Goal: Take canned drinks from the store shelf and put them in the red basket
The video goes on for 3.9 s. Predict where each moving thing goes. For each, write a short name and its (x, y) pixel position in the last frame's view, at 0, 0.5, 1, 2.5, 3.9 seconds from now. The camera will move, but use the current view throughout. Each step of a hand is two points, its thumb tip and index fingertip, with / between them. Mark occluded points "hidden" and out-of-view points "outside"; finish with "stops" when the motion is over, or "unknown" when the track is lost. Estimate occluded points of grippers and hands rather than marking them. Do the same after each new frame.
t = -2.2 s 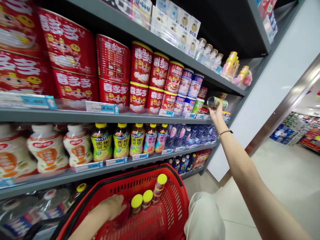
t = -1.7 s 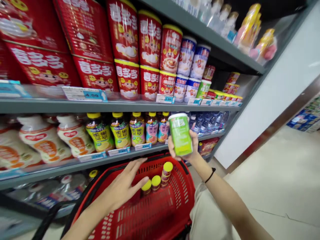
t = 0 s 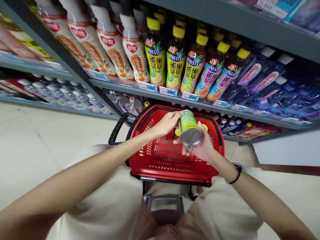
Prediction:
green can with white lid: (190, 129) (192, 129) (190, 131) (191, 130) (187, 118)
left hand: (186, 111)/(187, 118) (191, 116)/(190, 118) (191, 116)/(190, 123) (188, 116)/(189, 121) (185, 109)/(179, 101)
right hand: (195, 120)/(178, 134) (199, 124)/(180, 129) (198, 127)/(182, 135) (199, 126)/(184, 134) (189, 127)/(187, 123)

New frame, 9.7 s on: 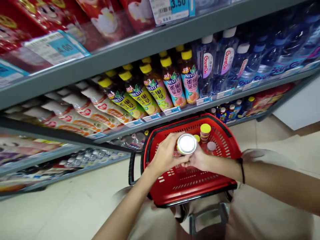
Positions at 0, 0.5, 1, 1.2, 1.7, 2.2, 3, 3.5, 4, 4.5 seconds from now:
green can with white lid: (186, 145) (180, 147) (183, 149) (183, 149) (190, 162) (188, 154) (181, 133) (189, 142) stops
left hand: (189, 154)/(185, 135) (187, 156)/(187, 136) (190, 160)/(188, 138) (189, 163)/(185, 138) (200, 171)/(194, 151) (196, 162)/(189, 145) (171, 131)/(186, 142) (186, 152)/(187, 161) (195, 164)/(198, 156) (196, 165)/(194, 152)
right hand: (189, 140)/(178, 149) (185, 131)/(178, 137) (179, 134)/(185, 147) (178, 137)/(187, 149) unknown

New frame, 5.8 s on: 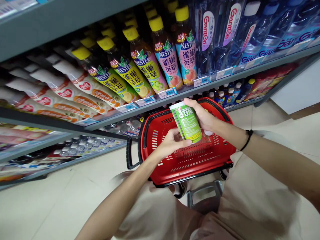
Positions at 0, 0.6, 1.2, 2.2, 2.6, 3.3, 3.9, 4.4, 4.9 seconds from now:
green can with white lid: (186, 123) (186, 123) (186, 122) (186, 118) (187, 122) (197, 134) (208, 128) (208, 127) (206, 129)
left hand: (194, 145)/(194, 135) (194, 141)/(194, 131) (194, 141)/(193, 131) (189, 136)/(189, 131) (186, 140)/(186, 136) (183, 150)/(183, 144) (179, 150)/(176, 145) (179, 149)/(177, 145) (179, 143)/(179, 139)
right hand: (183, 98)/(177, 111) (182, 98)/(177, 110) (182, 100)/(177, 111) (184, 96)/(182, 104) (182, 108)/(185, 109) (194, 139)/(196, 129) (210, 131)/(212, 124) (211, 130)/(212, 123) (226, 82)/(224, 86)

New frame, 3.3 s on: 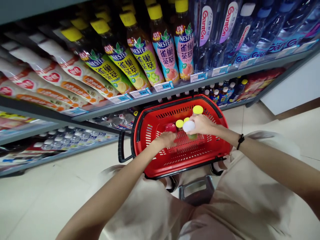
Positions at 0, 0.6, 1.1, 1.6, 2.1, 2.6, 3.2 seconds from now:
green can with white lid: (190, 129) (202, 125) (202, 124) (200, 125) stops
left hand: (176, 145)/(176, 139) (173, 144)/(170, 140) (172, 144)/(171, 140) (173, 138)/(173, 134) (170, 134)/(171, 131) (169, 134)/(171, 131) (173, 117)/(164, 92)
right hand: (188, 134)/(190, 125) (203, 127)/(206, 121) (204, 127)/(206, 120) (220, 79)/(219, 84) unknown

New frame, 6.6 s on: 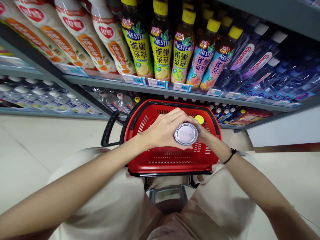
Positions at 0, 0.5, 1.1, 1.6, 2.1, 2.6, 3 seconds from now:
blue and white can: (186, 133) (185, 134) (182, 118) (179, 116) (185, 117) (181, 120) (179, 120)
left hand: (193, 149)/(192, 124) (192, 147)/(191, 125) (184, 130)/(184, 110) (178, 133)/(178, 115) (188, 128)/(186, 121) (178, 106)/(191, 118) (170, 102)/(191, 121)

